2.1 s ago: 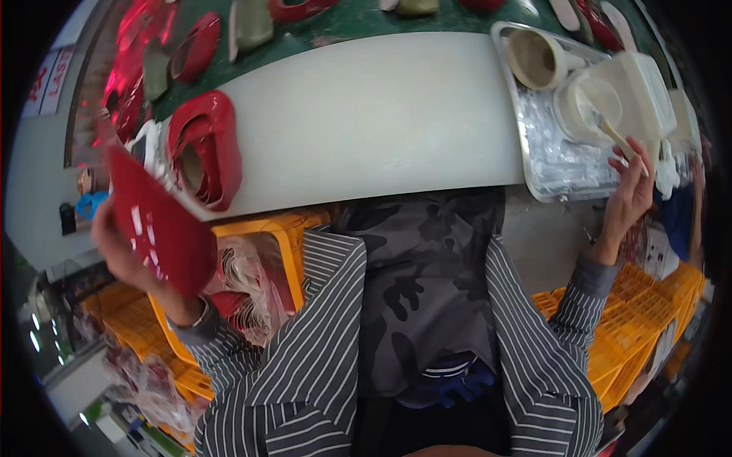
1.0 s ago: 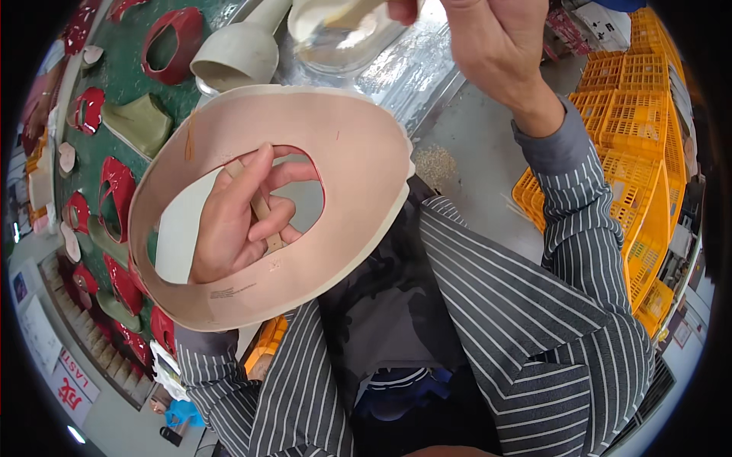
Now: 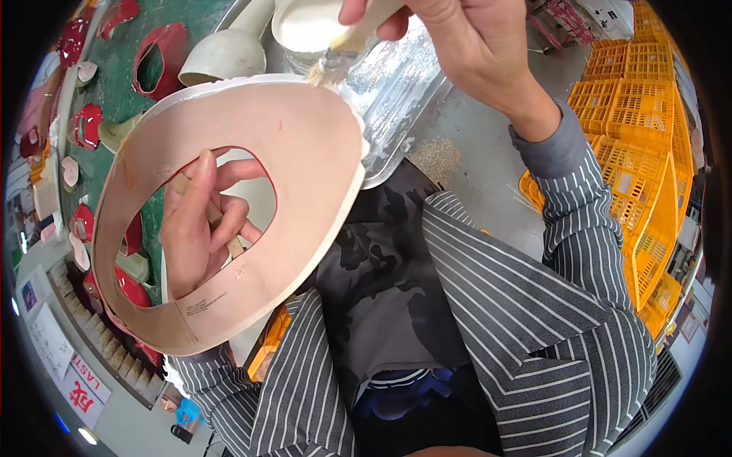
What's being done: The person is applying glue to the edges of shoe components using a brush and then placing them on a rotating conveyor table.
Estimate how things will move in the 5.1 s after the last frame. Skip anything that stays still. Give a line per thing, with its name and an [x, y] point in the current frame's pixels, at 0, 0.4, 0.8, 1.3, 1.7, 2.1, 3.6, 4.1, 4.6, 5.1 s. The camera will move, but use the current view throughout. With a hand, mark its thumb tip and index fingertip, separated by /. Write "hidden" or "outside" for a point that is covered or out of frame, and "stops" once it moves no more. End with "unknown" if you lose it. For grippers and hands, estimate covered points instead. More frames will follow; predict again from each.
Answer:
wooden glue brush: [352, 40] [319, 24] [421, 56] [411, 50] [377, 37] [368, 62] [330, 47] [353, 13] [373, 21] [373, 21]
red shoe upper with beige lining: [229, 211] [227, 211] [245, 185] [232, 163] [197, 159] [170, 173] [149, 221] [168, 189] [188, 200] [184, 174]
left hand: [207, 152]/[245, 134] [193, 166]/[228, 134] [189, 179]/[227, 126] [163, 220]/[183, 125] [151, 235]/[137, 137] [187, 253]/[113, 171] [199, 313]/[86, 267] [121, 220]/[108, 175] [131, 240]/[123, 171] [155, 202]/[121, 168]
right hand: outside outside [483, 31]/[466, 19] [442, 18]/[449, 3] outside [351, 51]/outside [340, 44]/[362, 3] outside [372, 180]/[341, 181] [280, 186]/[255, 218]

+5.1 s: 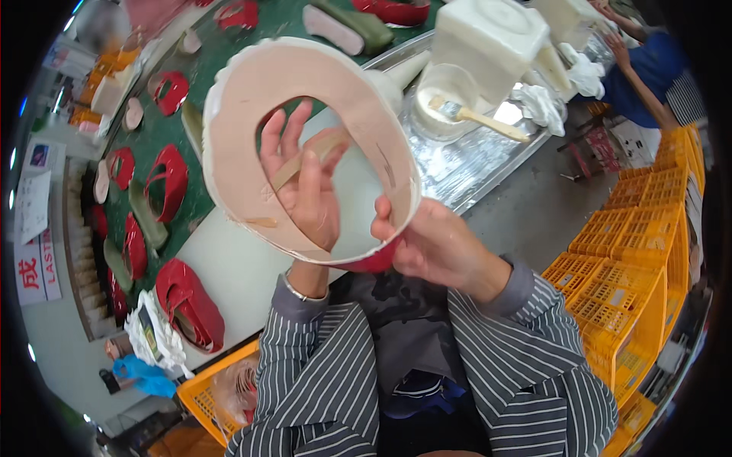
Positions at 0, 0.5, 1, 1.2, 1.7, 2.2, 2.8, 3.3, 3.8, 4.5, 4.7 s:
wooden glue brush: [478, 119] [478, 119] [478, 119] [478, 119] [478, 119] [471, 108] [473, 100] [479, 119] [445, 155] [450, 166] [459, 169]
red shoe upper with beige lining: [311, 154] outside outside outside outside outside hidden hidden hidden hidden hidden
red shoe upper with beige lining: [190, 304] [190, 304] [190, 304] [190, 304] [190, 304] [194, 307] [238, 285] [325, 243] [393, 262] [395, 267] [388, 269]
left hand: [304, 153]/[278, 112] [308, 153]/[300, 137] [310, 159]/[302, 145] [314, 160]/[306, 144] [252, 240]/[248, 233] [184, 308]/[182, 296] [214, 267]/[233, 256] [282, 205]/[333, 190] [389, 222]/[432, 228] [403, 224]/[442, 238] [397, 226]/[435, 237]
right hand: [409, 192]/[373, 207] outside outside outside [527, 133]/[522, 116] [499, 102]/[487, 88] [484, 106]/[473, 92] [486, 120]/[483, 110] [465, 153]/[458, 131] [432, 187]/[445, 163] [445, 190]/[452, 167]

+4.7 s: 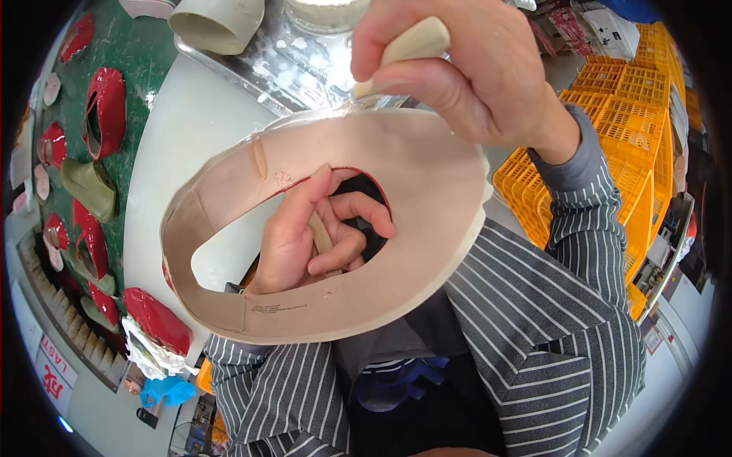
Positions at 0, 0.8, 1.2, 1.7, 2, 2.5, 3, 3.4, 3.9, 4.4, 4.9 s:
wooden glue brush: [391, 62] [426, 45] [501, 60] outside [478, 50] [444, 66] [425, 54] [385, 104] [379, 177] [366, 125] [395, 27]
red shoe upper with beige lining: [324, 225] [320, 233] [303, 221] [322, 199] [283, 162] [232, 135] [148, 155] [130, 248] [155, 306] [133, 283] [111, 254]
left hand: [317, 164]/[379, 162] [285, 178]/[342, 152] [247, 178]/[299, 136] [232, 194]/[289, 123] [190, 187]/[237, 102] [145, 182]/[179, 81] [109, 236]/[104, 105] [168, 264]/[73, 159] [234, 312]/[142, 361] unknown
right hand: [367, 108]/[375, 62] outside [554, 38]/[515, 27] outside [539, 15]/[508, 7] [486, 18]/[480, 7] [429, 18]/outside [365, 89]/[385, 38] [428, 74]/[427, 40] [351, 131]/[373, 81] [426, 23]/outside

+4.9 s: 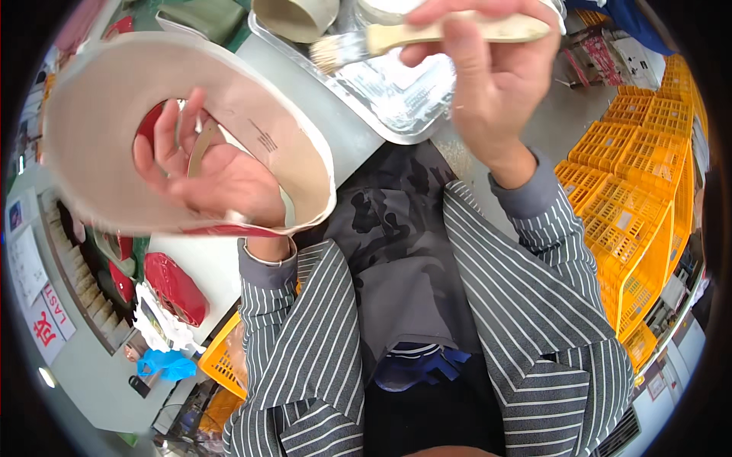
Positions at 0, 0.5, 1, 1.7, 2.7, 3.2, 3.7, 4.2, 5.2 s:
wooden glue brush: [423, 34] [486, 41] [485, 29] [501, 28] outside [369, 17] [406, 15] [412, 29] [433, 13]
red shoe upper with beige lining: [189, 137] [201, 165] [196, 195] [196, 195] [196, 195] [196, 195] [196, 195] [196, 195] hidden
red shoe upper with beige lining: [175, 288] [175, 288] [173, 287] [174, 328] [317, 176] [323, 192] [315, 194] [292, 195] [307, 167]
left hand: [166, 211]/[134, 150] [196, 178]/[183, 159] [164, 300]/[152, 292] [163, 337]/[148, 329] [269, 121]/[329, 127] [308, 128]/[360, 152] [288, 133]/[343, 144] [253, 149]/[306, 144] [230, 194]/[283, 128]
right hand: [446, 32]/[476, 4] [546, 32]/[553, 22] [545, 23]/[550, 14] [549, 22]/[558, 15] outside outside outside outside [557, 10]/outside

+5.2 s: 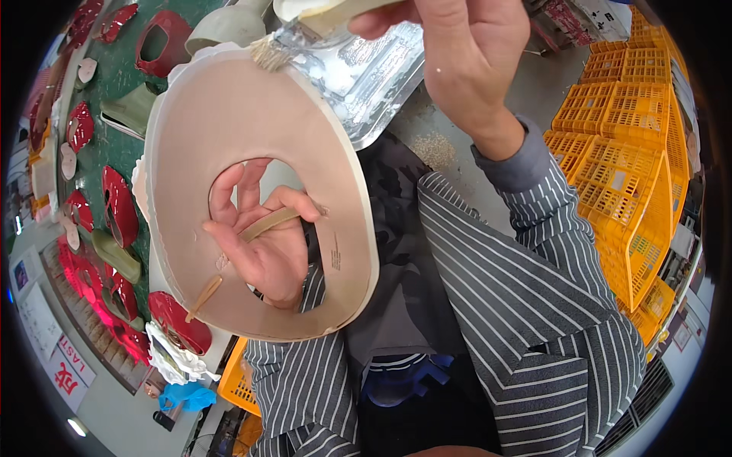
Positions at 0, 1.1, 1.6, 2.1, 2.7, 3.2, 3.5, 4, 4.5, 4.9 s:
wooden glue brush: [326, 19] [356, 105] [354, 140] [355, 207] [321, 121] [315, 101] [285, 64] [335, 204] [341, 166] [328, 133]
red shoe upper with beige lining: [261, 194] [186, 179] [174, 186] [175, 242] [171, 215] [181, 210] [195, 213] [182, 260] [186, 258] [175, 230]
left hand: [198, 232]/[232, 164] [154, 249]/[138, 153] [210, 260]/[136, 160] [225, 280]/[131, 238] [189, 290]/[124, 199] [149, 280]/[128, 196] [169, 284]/[145, 200] [214, 310]/[123, 262] [217, 314]/[130, 247] [201, 303]/[132, 226]
right hand: outside [355, 77]/[357, 48] [344, 137]/[346, 103] [380, 147]/[383, 98] [306, 130]/[315, 98] [309, 91]/[316, 61] [322, 23]/outside [404, 118]/[385, 107] [343, 145]/[356, 126] [323, 126]/[334, 103]

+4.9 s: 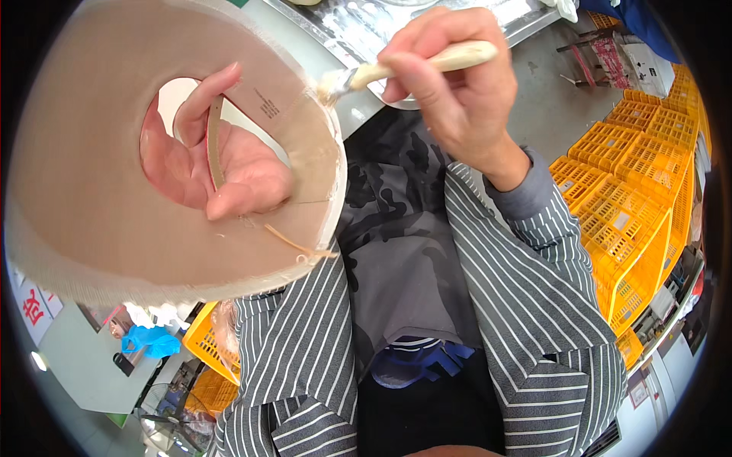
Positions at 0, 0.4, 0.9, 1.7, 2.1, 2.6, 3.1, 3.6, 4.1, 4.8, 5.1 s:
wooden glue brush: [400, 67] outside outside outside stops
red shoe upper with beige lining: [177, 149] [250, 90] [305, 85] [291, 24] hidden hidden hidden hidden hidden hidden hidden
left hand: [193, 218]/[137, 107] [178, 100]/[201, 43] [214, 80]/[267, 10] [319, 38]/[277, 0] [358, 71]/[354, 51] [354, 83]/[346, 60] [360, 68]/[357, 50] [415, 153]/[419, 134] [407, 194]/[396, 163] [413, 196]/[409, 159] [422, 207]/[410, 151]
right hand: [400, 57]/[416, 42] outside [519, 6]/outside [466, 55]/[412, 58] unknown

